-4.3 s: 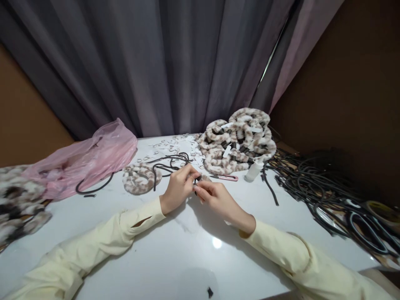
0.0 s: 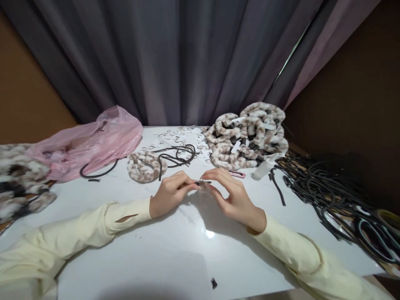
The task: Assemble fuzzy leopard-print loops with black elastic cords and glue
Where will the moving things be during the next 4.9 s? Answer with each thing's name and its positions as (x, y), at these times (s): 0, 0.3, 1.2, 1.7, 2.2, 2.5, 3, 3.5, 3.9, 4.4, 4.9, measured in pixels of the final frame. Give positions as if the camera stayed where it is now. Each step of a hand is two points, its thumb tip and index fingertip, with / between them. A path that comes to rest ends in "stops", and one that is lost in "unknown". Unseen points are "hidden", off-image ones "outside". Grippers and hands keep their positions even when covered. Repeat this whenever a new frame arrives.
fuzzy leopard-print loop: (200, 190) (195, 189) (195, 192) (195, 192) (201, 191) (199, 192) (203, 202) (197, 199) (196, 201) (192, 200) (189, 194)
black elastic cord: (201, 182) (199, 189) (197, 188) (199, 187) (199, 182) (198, 179) (203, 185) (198, 182) (195, 190) (199, 183) (195, 197)
left hand: (196, 186)/(194, 190) (199, 182)/(193, 190) (194, 181)/(191, 190) (197, 183)/(194, 193) (200, 192)/(193, 199) (201, 195)/(194, 204) (201, 194)/(189, 206) (201, 210)/(195, 208) (202, 219)/(194, 217) (194, 193)/(197, 197) (196, 179)/(190, 192)
right hand: (207, 188)/(199, 182) (198, 193)/(197, 189) (201, 193)/(194, 188) (200, 192)/(196, 191) (210, 189)/(194, 172) (207, 192)/(193, 190) (207, 189)/(198, 188) (202, 196)/(193, 198) (199, 198)/(191, 203) (200, 201)/(195, 193) (200, 194)/(196, 188)

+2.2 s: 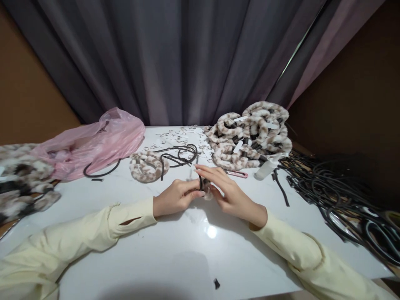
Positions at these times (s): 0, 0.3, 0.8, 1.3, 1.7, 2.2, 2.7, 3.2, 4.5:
fuzzy leopard-print loop: (204, 191) (201, 192) (205, 202) (199, 199) (199, 201) (195, 200) (192, 194) (188, 200) (202, 204)
black elastic cord: (201, 182) (201, 179) (205, 185) (200, 182) (197, 190) (201, 183) (197, 198) (199, 194) (203, 181)
left hand: (202, 192)/(195, 199) (203, 195)/(197, 204) (204, 195)/(192, 207) (204, 210)/(198, 208) (205, 219)/(197, 217) (196, 193)/(200, 197) (198, 180)/(192, 192) (199, 174)/(192, 186) (200, 183)/(195, 195)
right hand: (213, 189)/(196, 172) (209, 192)/(195, 190) (209, 189)/(201, 189) (205, 196)/(196, 198) (202, 198)/(193, 203) (203, 201)/(198, 193) (203, 194)/(199, 189) (204, 190)/(196, 185) (217, 181)/(202, 181)

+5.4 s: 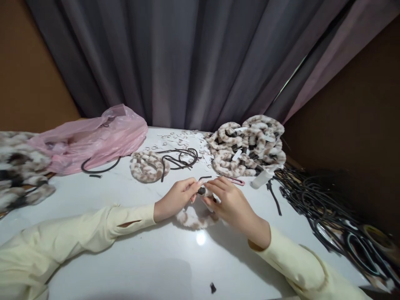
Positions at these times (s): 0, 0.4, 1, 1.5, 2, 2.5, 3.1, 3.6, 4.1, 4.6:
fuzzy leopard-print loop: (197, 210) (197, 210) (191, 198) (194, 192) (198, 192) (202, 195) (196, 185) (195, 207) (194, 213) (190, 205)
black elastic cord: (203, 179) (203, 178) (195, 172) (195, 175) (201, 185) (198, 188) (195, 192) (200, 193) (202, 190) (194, 181)
left hand: (203, 181)/(194, 195) (201, 183)/(193, 198) (198, 170)/(191, 184) (200, 171)/(197, 181) (202, 177)/(192, 194) (202, 192)/(193, 204) (198, 183)/(186, 190) (203, 186)/(185, 197) (205, 184)/(190, 196) (196, 175)/(185, 187)
right hand: (204, 195)/(203, 190) (201, 193)/(204, 198) (201, 190)/(198, 182) (196, 188)/(196, 192) (199, 190)/(201, 202) (198, 197)/(203, 207) (196, 198)/(199, 212) (206, 183)/(205, 193) (205, 181)/(202, 186) (205, 192)/(199, 186)

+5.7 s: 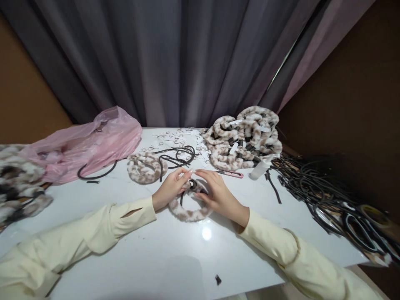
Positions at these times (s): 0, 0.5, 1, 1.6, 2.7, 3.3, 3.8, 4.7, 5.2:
fuzzy leopard-print loop: (191, 203) (191, 202) (192, 206) (194, 208) (189, 193) (187, 193) (185, 194) (198, 189) (197, 195)
black elastic cord: (186, 190) (196, 186) (197, 200) (218, 175) (222, 191) (203, 188) (201, 182) (204, 181) (201, 184)
left hand: (195, 171)/(190, 178) (197, 180)/(190, 179) (197, 179)/(194, 178) (202, 185)/(196, 187) (205, 187)/(202, 194) (205, 187)/(199, 193) (203, 180)/(198, 193) (195, 194)/(202, 184) (195, 202)/(205, 198)
right hand: (196, 194)/(194, 176) (202, 189)/(204, 192) (205, 190)/(194, 187) (223, 163)/(224, 160) (225, 179)/(228, 182) (206, 192)/(202, 192) (206, 190)/(201, 192) (218, 179)/(205, 183) (205, 183)/(198, 187)

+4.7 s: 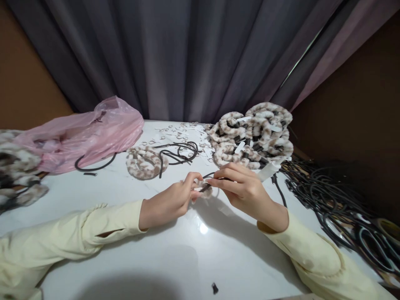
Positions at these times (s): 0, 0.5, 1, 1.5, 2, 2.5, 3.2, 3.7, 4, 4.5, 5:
fuzzy leopard-print loop: (199, 189) (197, 195) (188, 188) (185, 187) (190, 185) (195, 186) (204, 202) (209, 210) (208, 206) (204, 207) (202, 197)
black elastic cord: (206, 182) (202, 184) (194, 170) (192, 168) (190, 197) (202, 190) (203, 195) (210, 172) (202, 190) (201, 186) (208, 183)
left hand: (195, 194)/(203, 184) (195, 203)/(205, 199) (198, 178)/(192, 184) (187, 184)/(186, 178) (192, 177)/(190, 175) (197, 195)/(193, 197) (199, 208)/(203, 211) (204, 220)/(192, 227) (201, 217)/(189, 226) (196, 208)/(201, 214) (200, 200)/(200, 202)
right hand: (221, 180)/(207, 184) (207, 183)/(199, 187) (214, 191)/(198, 190) (196, 191)/(192, 174) (197, 188)/(202, 201) (209, 193)/(204, 197) (207, 191)/(205, 198) (216, 183)/(209, 181) (209, 208)/(208, 205) (206, 203)/(211, 213) (213, 198)/(204, 204)

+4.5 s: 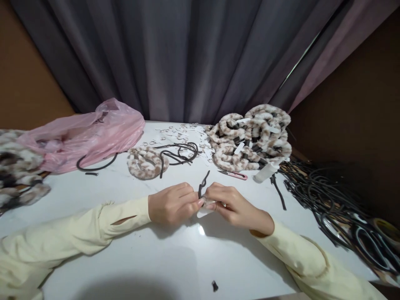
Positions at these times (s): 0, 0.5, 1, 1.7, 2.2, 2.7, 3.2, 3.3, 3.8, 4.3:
fuzzy leopard-print loop: (205, 206) (203, 197) (196, 192) (191, 191) (190, 191) (199, 187) (198, 188) (198, 190) (200, 189) (200, 197)
black elastic cord: (202, 185) (209, 182) (211, 176) (203, 179) (195, 184) (198, 191) (200, 192) (200, 192) (202, 189) (206, 192)
left hand: (197, 207)/(202, 213) (201, 199)/(201, 201) (202, 183)/(194, 191) (192, 175)/(189, 177) (193, 176)/(188, 178) (196, 188)/(200, 185) (195, 187)/(196, 191) (194, 188)/(197, 194) (196, 191)/(195, 192) (197, 200)/(202, 200)
right hand: (207, 202)/(211, 212) (214, 197)/(205, 203) (209, 185)/(202, 183) (205, 197)/(192, 184) (196, 193)/(189, 186) (207, 197)/(205, 208) (204, 199)/(199, 201) (206, 198)/(199, 198) (210, 196)/(205, 201) (218, 193)/(212, 201)

